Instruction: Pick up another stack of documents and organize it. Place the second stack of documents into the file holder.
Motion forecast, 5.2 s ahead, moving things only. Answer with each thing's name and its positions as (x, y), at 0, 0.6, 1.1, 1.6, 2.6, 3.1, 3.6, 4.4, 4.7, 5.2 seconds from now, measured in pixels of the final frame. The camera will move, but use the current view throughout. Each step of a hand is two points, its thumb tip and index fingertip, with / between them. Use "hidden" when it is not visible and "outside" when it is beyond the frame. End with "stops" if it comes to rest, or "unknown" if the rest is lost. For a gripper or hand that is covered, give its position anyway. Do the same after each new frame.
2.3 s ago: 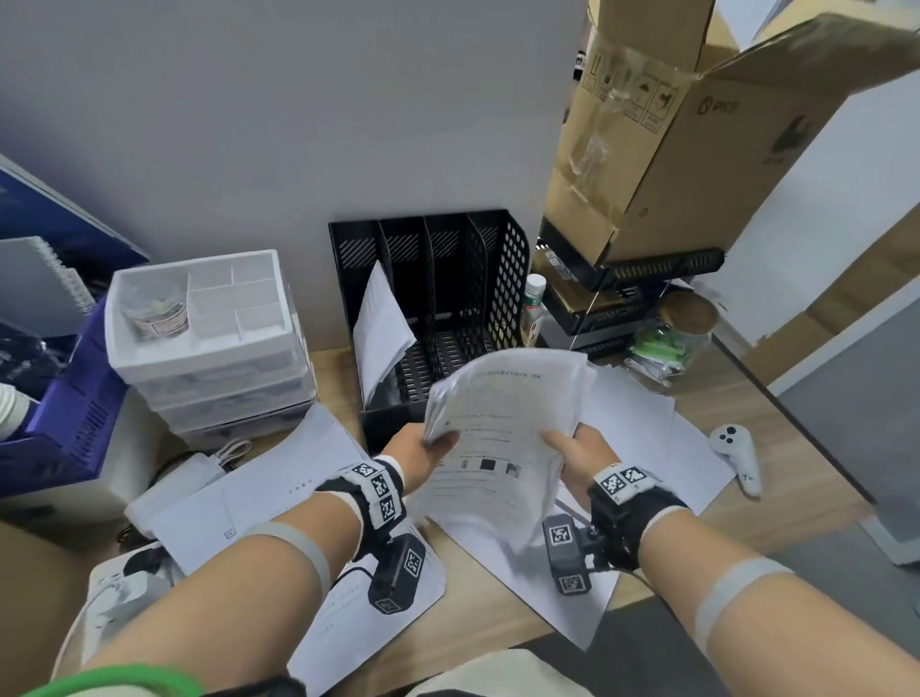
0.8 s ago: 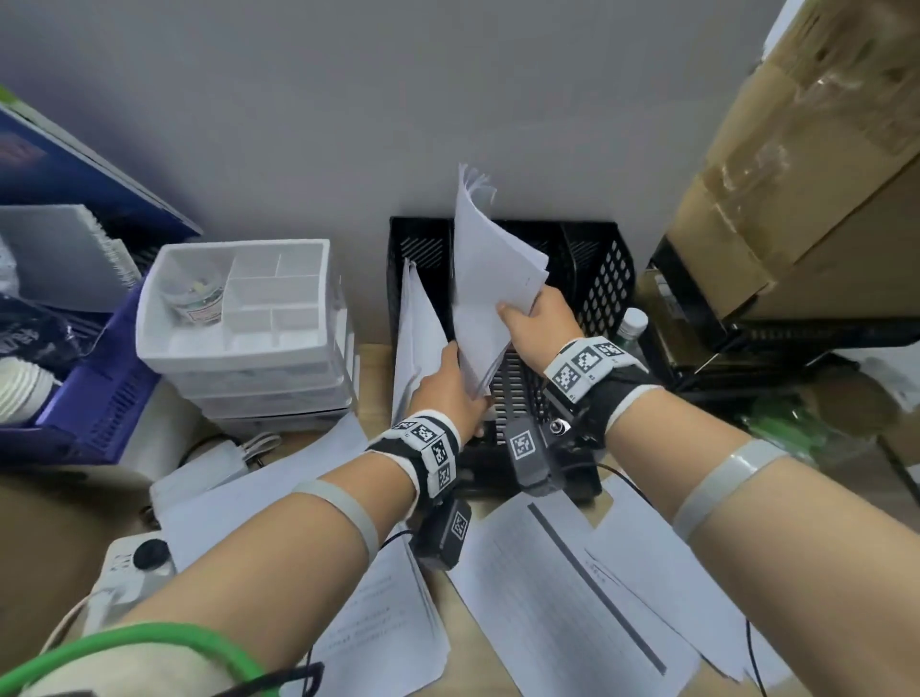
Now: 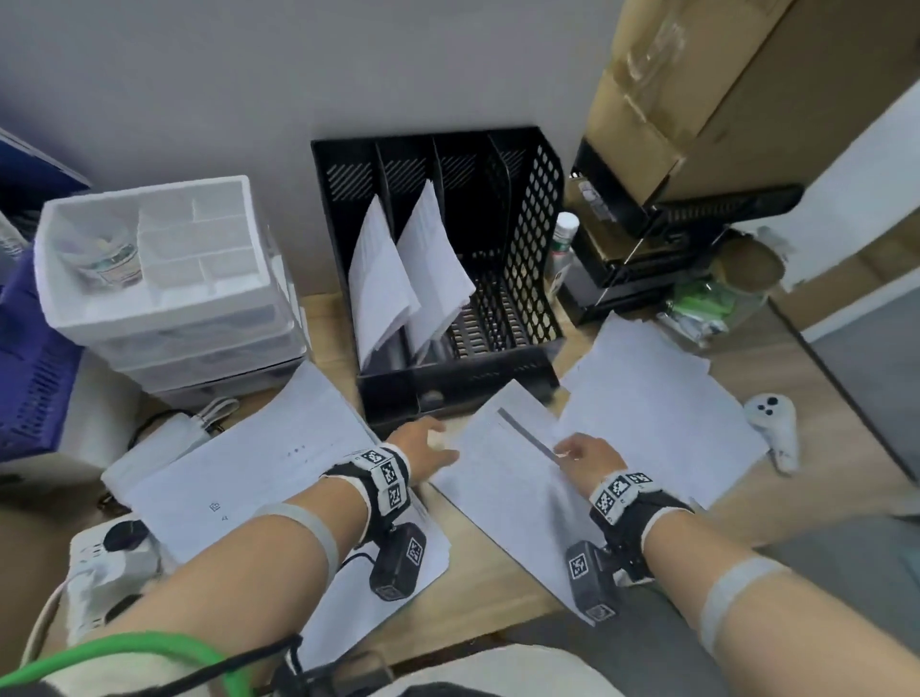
paper stack with table form: (520, 489) (530, 510) (516, 516) (518, 513) (489, 533) (464, 499) (387, 370) (562, 465) (576, 485) (556, 501)
bundle of blank-backed sheets: (661, 410) (661, 410) (661, 410) (661, 410) (661, 410) (661, 410) (661, 410) (661, 410) (724, 387) (695, 382)
document with title page: hidden hidden hidden (662, 413) (575, 491) (574, 481) (584, 475) hidden hidden hidden
left hand: (459, 454)/(445, 431) (468, 472)/(467, 467) (458, 469)/(467, 457) (464, 468)/(471, 462) (466, 484)/(463, 472) (439, 456)/(441, 450) (289, 401)/(293, 400) (516, 444)/(524, 432) (530, 445)/(533, 441) (498, 463)/(501, 461)
right hand: (562, 460)/(556, 455) (656, 563)/(658, 542) (658, 491)/(720, 496) (710, 451)/(699, 445) (628, 570)/(637, 592) (621, 572)/(621, 563) (611, 539)/(618, 525) (687, 481)/(691, 471) (721, 435)/(729, 405) (680, 443)/(718, 409)

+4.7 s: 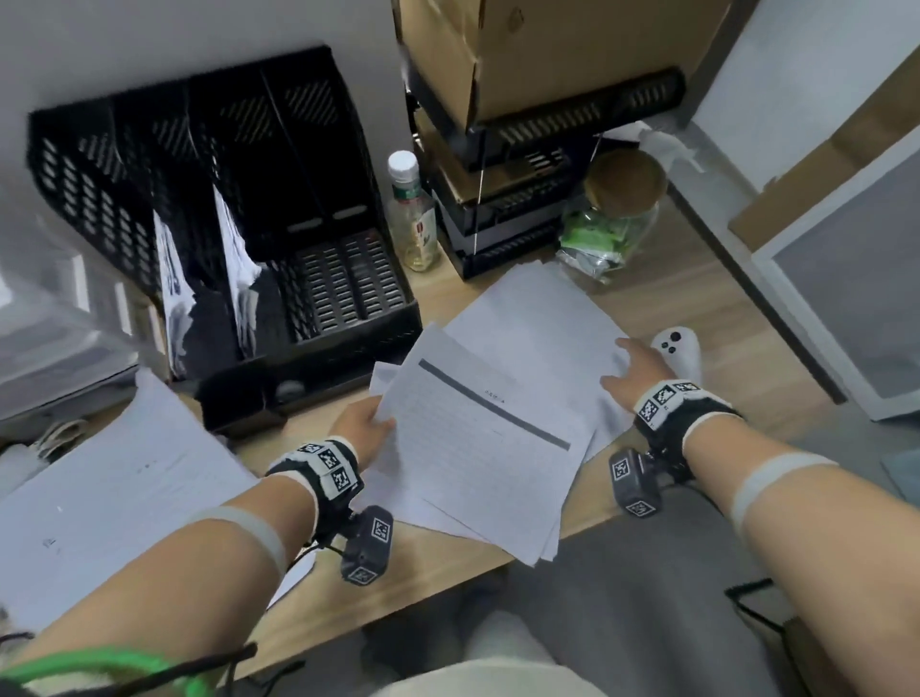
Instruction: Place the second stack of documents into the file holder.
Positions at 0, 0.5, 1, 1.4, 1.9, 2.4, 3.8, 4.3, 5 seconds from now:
paper stack with table form: (482, 446) (465, 459) (447, 470) (436, 470) (431, 468) (427, 466) (391, 493) (389, 482) (392, 421)
bundle of blank-backed sheets: (546, 338) (519, 343) (512, 344) (491, 280) hidden hidden hidden hidden hidden
left hand: (389, 422)/(399, 416) (358, 446)/(369, 441) (349, 463)/(360, 457) (337, 462)/(348, 455) (344, 434)/(345, 453) (334, 474)/(346, 465) (279, 447)/(325, 470) (315, 491)/(334, 465) (326, 413)/(333, 404)
right hand: (605, 377)/(619, 342) (566, 392)/(612, 347) (553, 404)/(599, 369) (554, 366)/(539, 334) (496, 567)/(468, 496) (508, 531)/(539, 499) (310, 459)/(298, 411) (341, 579)/(371, 469) (447, 455)/(456, 442)

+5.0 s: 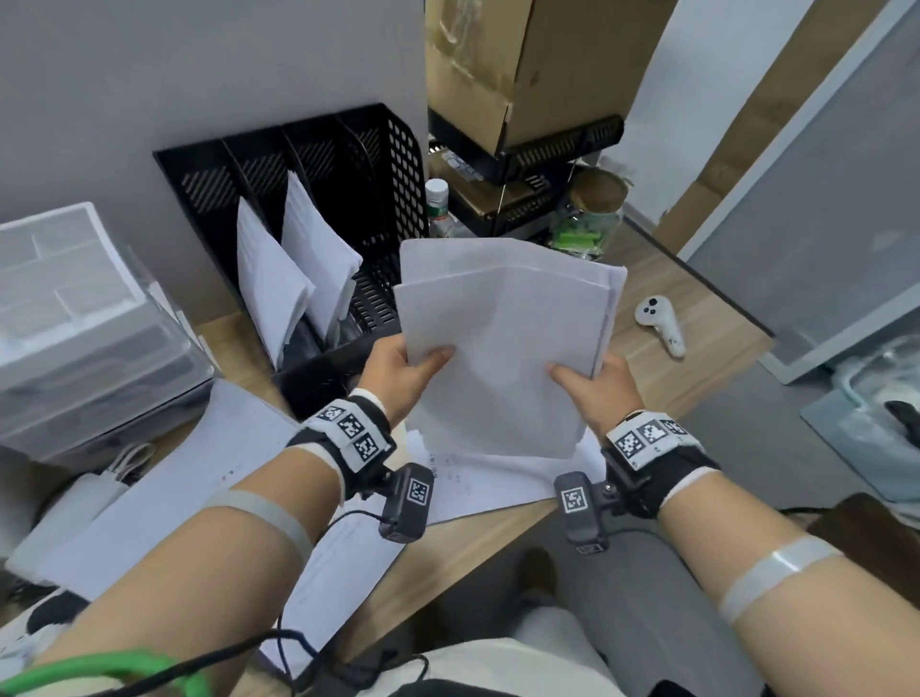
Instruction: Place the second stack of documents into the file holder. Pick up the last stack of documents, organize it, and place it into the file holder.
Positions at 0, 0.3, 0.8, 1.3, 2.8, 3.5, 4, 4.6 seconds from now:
paper stack with table form: (506, 345) (495, 367) (519, 365) (460, 243) (373, 223) stops
stack of text documents: (172, 481) (172, 481) (172, 481) (172, 481) (172, 481) (269, 515) (348, 432) (503, 381)
sheets with cover page: hidden hidden hidden hidden hidden (129, 569) (188, 503) (285, 406)
left hand: (452, 349)/(453, 343) (458, 373)/(453, 364) (472, 372)/(461, 357) (382, 292)/(367, 269) (330, 363)/(333, 372) (144, 569)/(69, 573) (98, 550)/(111, 523) (271, 387)/(271, 373)
right hand: (551, 364)/(553, 356) (529, 393)/(533, 365) (537, 386)/(546, 378) (507, 249)/(506, 261) (367, 354)/(390, 362) (343, 475)/(342, 478) (418, 404)/(406, 406) (562, 386)/(556, 374)

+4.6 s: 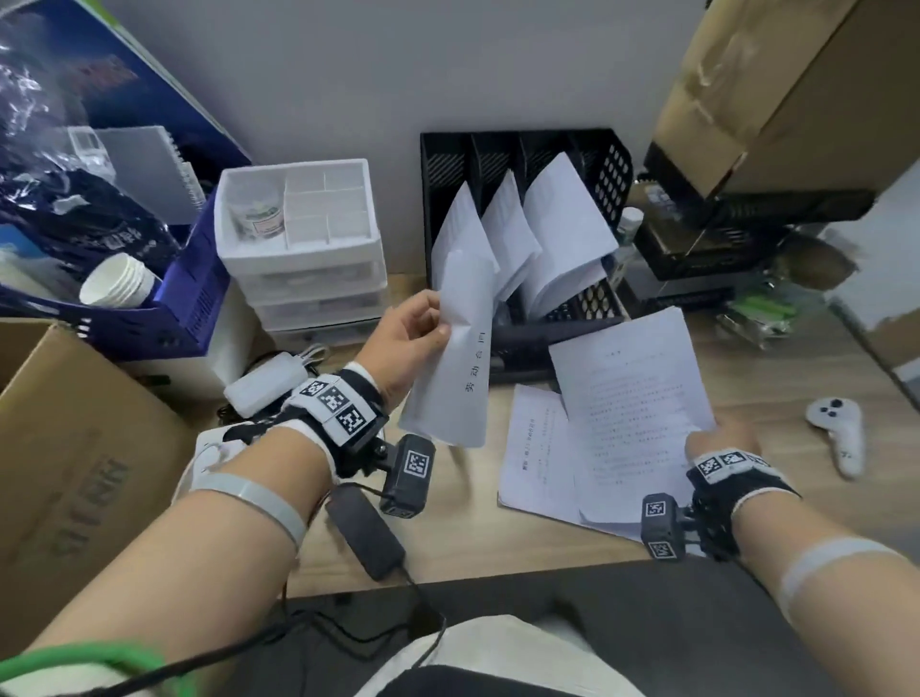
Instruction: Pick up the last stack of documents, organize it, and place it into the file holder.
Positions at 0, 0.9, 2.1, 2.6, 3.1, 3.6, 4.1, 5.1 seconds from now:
stack of text documents: (635, 414) (786, 456) (660, 407) (713, 390) (695, 367) (668, 350) (663, 364) (679, 181)
sheets with cover page: (457, 349) (619, 458) hidden hidden hidden hidden hidden hidden
left hand: (453, 331)/(457, 320) (546, 429)/(526, 400) (604, 348)/(602, 345) (675, 312)/(665, 310) (617, 342)/(568, 297) (612, 335)/(599, 318) (600, 356)/(590, 356) (658, 325)/(629, 255)
right hand: (698, 443)/(694, 431) (863, 468)/(838, 455) (743, 406)/(725, 398) (743, 370)/(722, 370) (722, 361)/(717, 372) (684, 382)/(681, 377) (677, 380)/(671, 369) (683, 197)/(678, 183)

